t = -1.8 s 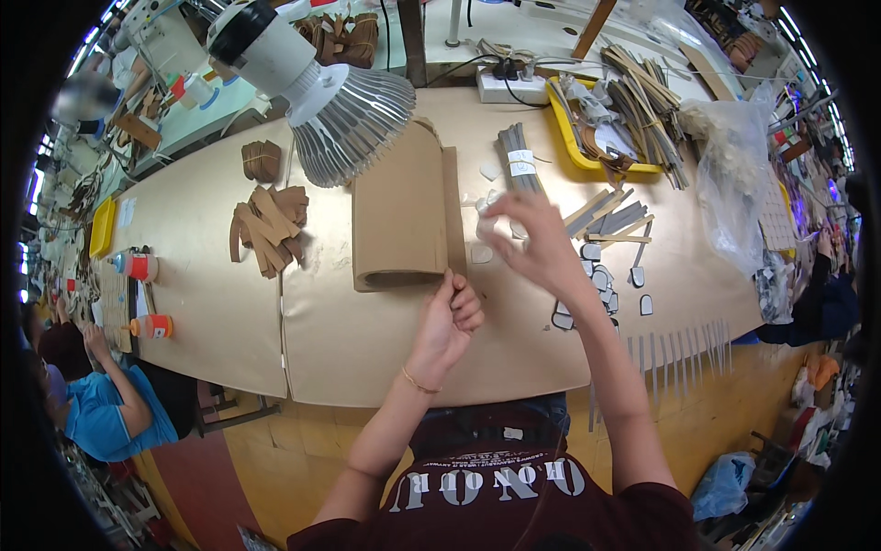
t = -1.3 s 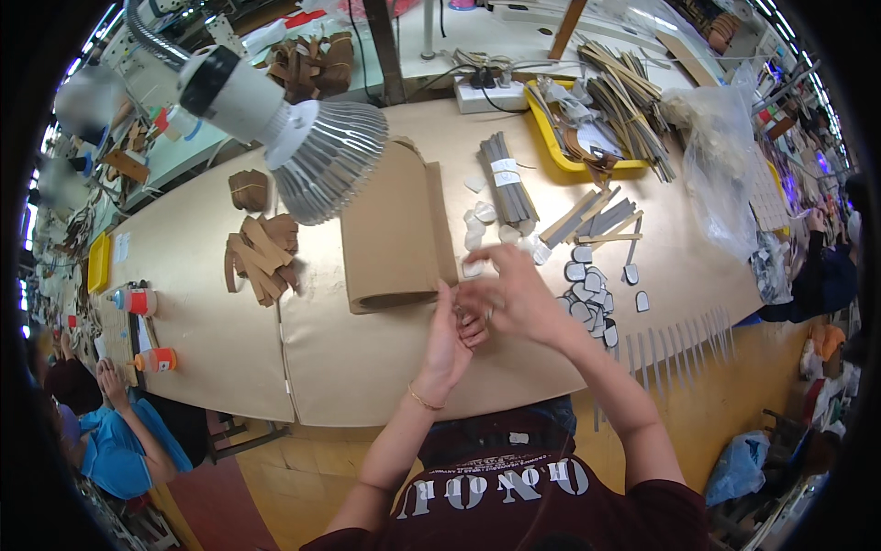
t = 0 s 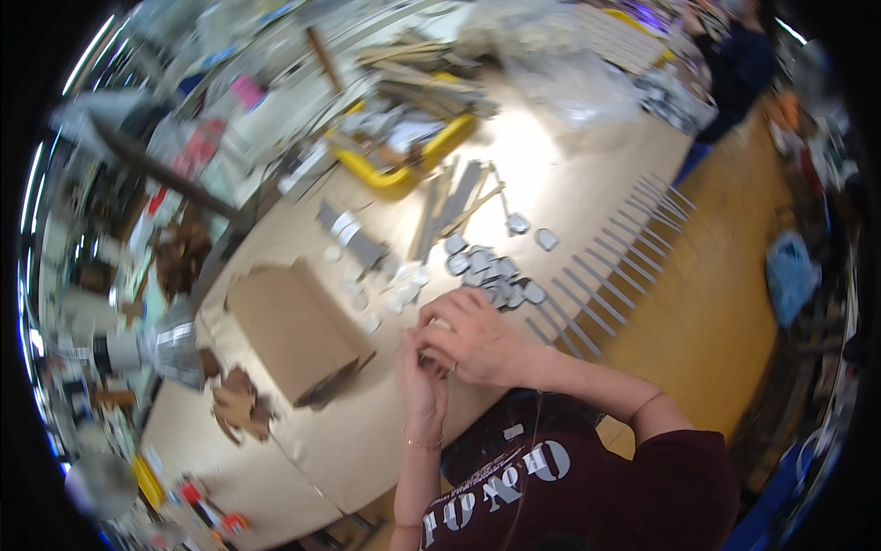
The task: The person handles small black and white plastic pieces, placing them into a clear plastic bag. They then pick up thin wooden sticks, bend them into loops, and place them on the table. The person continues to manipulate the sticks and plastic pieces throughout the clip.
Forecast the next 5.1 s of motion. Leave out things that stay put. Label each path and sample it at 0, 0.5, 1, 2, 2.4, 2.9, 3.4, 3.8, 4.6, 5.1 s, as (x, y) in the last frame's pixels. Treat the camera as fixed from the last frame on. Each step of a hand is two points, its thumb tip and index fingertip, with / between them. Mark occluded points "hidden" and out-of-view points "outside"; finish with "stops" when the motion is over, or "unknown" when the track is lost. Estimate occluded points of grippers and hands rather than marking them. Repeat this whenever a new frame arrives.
clear plastic bag of black and white pieces: (674, 101) (674, 101) (674, 101) (674, 101) (674, 101) (665, 91) (709, 90) (713, 96) (691, 139) (556, 222)
left hand: (394, 327)/(424, 332) (586, 309)/(569, 269) (603, 384)/(615, 314) (484, 378)/(438, 353) (482, 379)/(440, 353) (497, 373)/(457, 345) (497, 362)/(471, 331) (491, 368)/(464, 342) (506, 363)/(500, 344) (463, 367)/(436, 333)
right hand: (433, 354)/(417, 332) (528, 261)/(494, 252) (658, 239)/(659, 274) (618, 276)/(612, 275) (726, 208)/(728, 214) (673, 77)/(679, 81) (742, 75)/(723, 76) (751, 88)/(728, 79) (737, 114)/(710, 109) (595, 180)/(572, 188)

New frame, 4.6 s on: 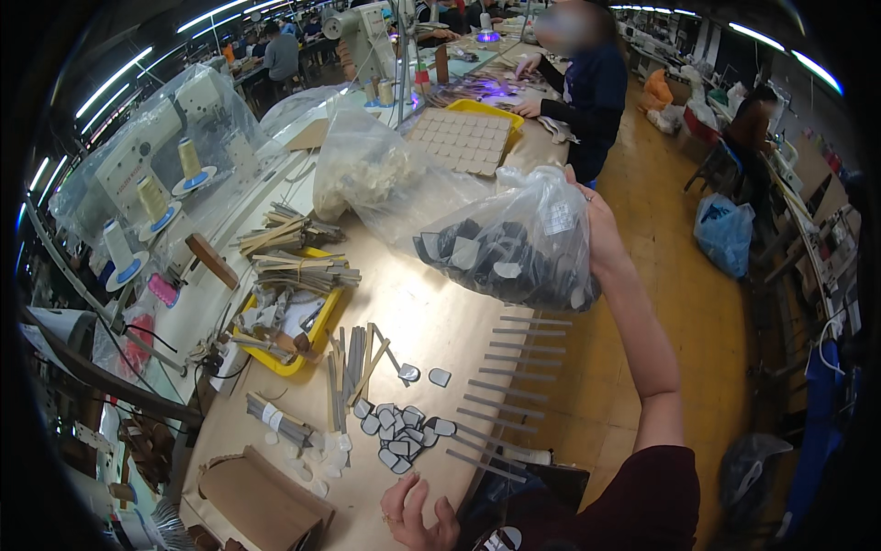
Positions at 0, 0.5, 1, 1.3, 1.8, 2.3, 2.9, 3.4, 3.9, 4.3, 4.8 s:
clear plastic bag of black and white pieces: (515, 245) (394, 401) (351, 543) (350, 543) (360, 543) (364, 548) (364, 544) outside (360, 550) (361, 546) (378, 548)
left hand: (435, 496)/(423, 483) (382, 516)/(353, 496) (385, 539)/(339, 530) (389, 532)/(345, 524) outside/(375, 543) outside outside outside outside outside/(351, 548) outside
right hand: (570, 171)/(544, 183) (418, 348)/(412, 354) (379, 541)/(348, 516) (383, 533)/(367, 510) (391, 536)/(384, 525) (397, 540)/(393, 534) (414, 542)/(390, 550) outside (359, 536)/(360, 529) (362, 524)/(362, 518) (392, 507)/(402, 489)

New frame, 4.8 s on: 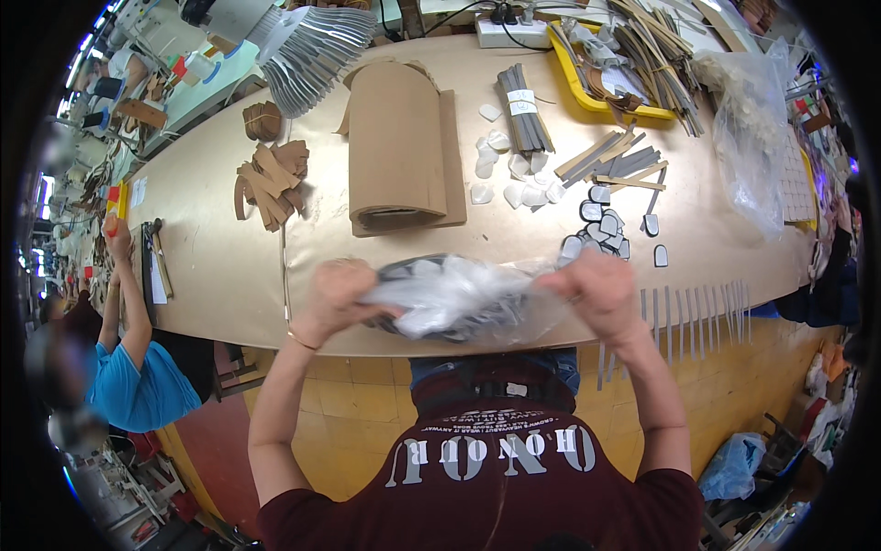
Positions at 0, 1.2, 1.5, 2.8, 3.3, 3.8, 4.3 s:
clear plastic bag of black and white pieces: (452, 296) (413, 357) (418, 334) (423, 340) (411, 336) (408, 335) (401, 331)
bunch of black and white plastic pieces: (599, 231) (599, 231) (596, 229) (588, 222) (590, 213) (636, 197) (698, 214)
left hand: (382, 309)/(370, 284) (202, 378)/(230, 362) (211, 442)/(250, 375) (168, 407)/(225, 348) (171, 404)/(204, 303) (183, 392)/(240, 326) (178, 413)/(250, 342)
right hand: (539, 288)/(568, 287) (523, 467)/(521, 419) (538, 400)/(542, 289) (567, 255)/(574, 205) (577, 253)/(574, 220) (628, 189)/(636, 170) (697, 200)/(660, 132)

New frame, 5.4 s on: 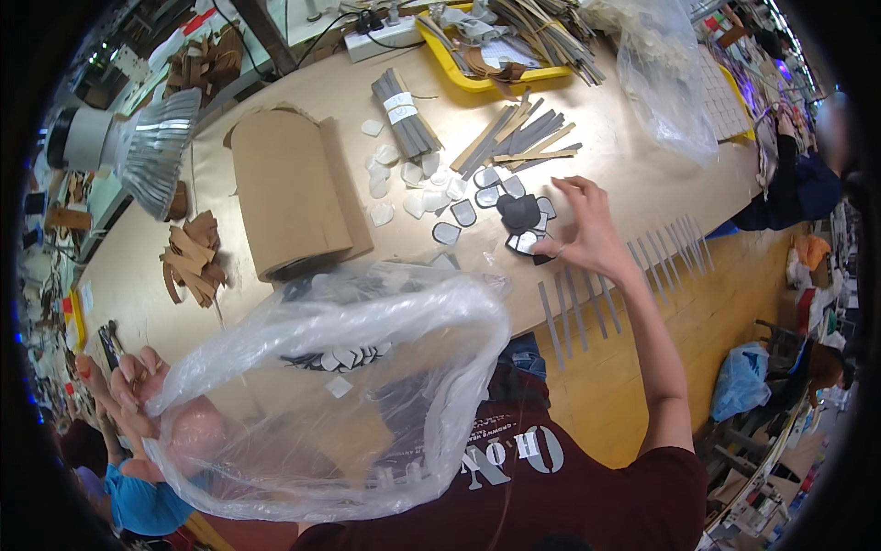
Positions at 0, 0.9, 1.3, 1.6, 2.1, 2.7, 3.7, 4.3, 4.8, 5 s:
clear plastic bag of black and white pieces: (344, 383) (316, 393) (322, 391) (346, 379) (365, 375) stops
bunch of black and white plastic pieces: (522, 220) (506, 212) (511, 214) (505, 208) (504, 205) (499, 199) (494, 207) (516, 219) stops
left hand: (134, 474)/(93, 368) (131, 491)/(117, 458) (130, 492)/(124, 451) (169, 505)/(221, 431) (459, 234)/(459, 209) (451, 240)/(452, 230) (409, 215)/(409, 192) (449, 246)/(452, 215) (488, 222)/(486, 201) (484, 210)/(481, 201)
right hand: (536, 244)/(555, 183) (479, 249)/(497, 178) (486, 194)/(499, 171) (484, 190)/(496, 174) (480, 188)/(497, 167) (490, 203)/(499, 196) (480, 199)/(490, 186) (534, 265)/(548, 196) (520, 242)/(529, 204) (531, 243)/(541, 206)

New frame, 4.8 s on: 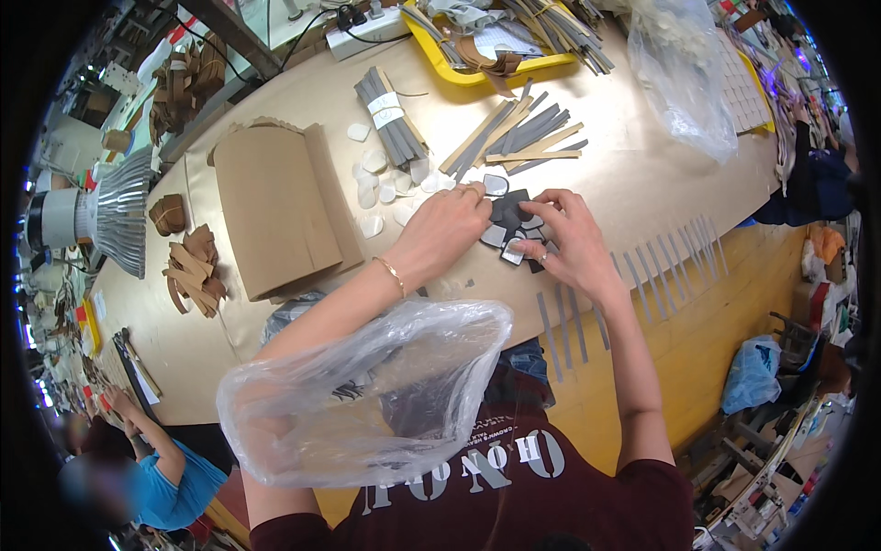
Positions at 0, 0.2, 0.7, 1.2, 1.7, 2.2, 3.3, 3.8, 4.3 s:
bunch of black and white plastic pieces: (512, 225) (513, 224) (516, 222) (501, 223) (498, 223) (496, 227) (505, 239) (482, 256) (468, 256)
left hand: (486, 226)/(484, 204) (481, 214)/(478, 205) (471, 219)/(466, 192) (489, 268)/(471, 218) (479, 263)/(478, 218) (486, 264)/(486, 219) (467, 214)/(507, 219) (466, 211)/(499, 223) (467, 237)/(479, 242)
right hand: (520, 249)/(529, 207) (530, 250)/(542, 210) (528, 261)/(538, 205) (516, 255)/(507, 204) (552, 240)/(546, 204) (501, 264)/(521, 216) (517, 256)/(496, 237) (485, 262)/(482, 222) (475, 171)/(480, 150)

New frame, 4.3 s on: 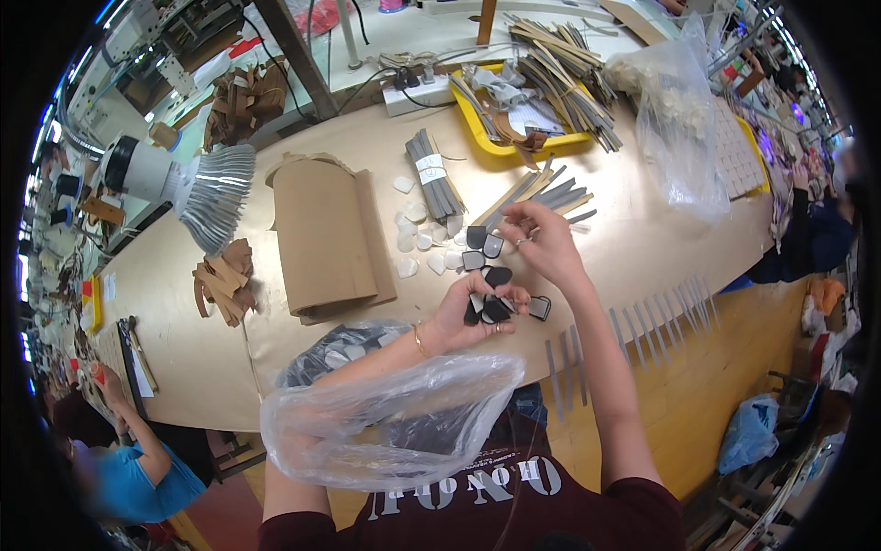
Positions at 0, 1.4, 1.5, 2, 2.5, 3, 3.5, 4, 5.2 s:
bunch of black and white plastic pieces: (489, 302) (435, 313) (434, 312) (434, 310) (441, 311) (443, 318) (441, 317) (440, 316) (412, 327)
black and white plastic piece: (476, 237) (476, 237) (476, 237) (476, 237) (513, 233) (538, 251) (531, 268) (536, 310) hidden
black and white plastic piece: hidden (537, 252) (537, 252) (537, 252) (537, 252) (537, 252) (537, 252) (538, 312) hidden
left hand: (488, 286)/(498, 292) (421, 268)/(456, 284) (422, 267)/(457, 284) (418, 264)/(456, 279) (438, 275)/(463, 284) (437, 280)/(462, 288) (436, 279)/(462, 288) (432, 275)/(461, 287) (407, 277)/(448, 303)
right hand: (500, 230)/(505, 213) (488, 310)/(494, 265) (488, 310)/(497, 265) (489, 303)/(502, 281) (513, 246)/(528, 235) (533, 261)/(548, 248) (539, 281)/(551, 274) (540, 319)/(551, 300) (458, 363)/(482, 284)

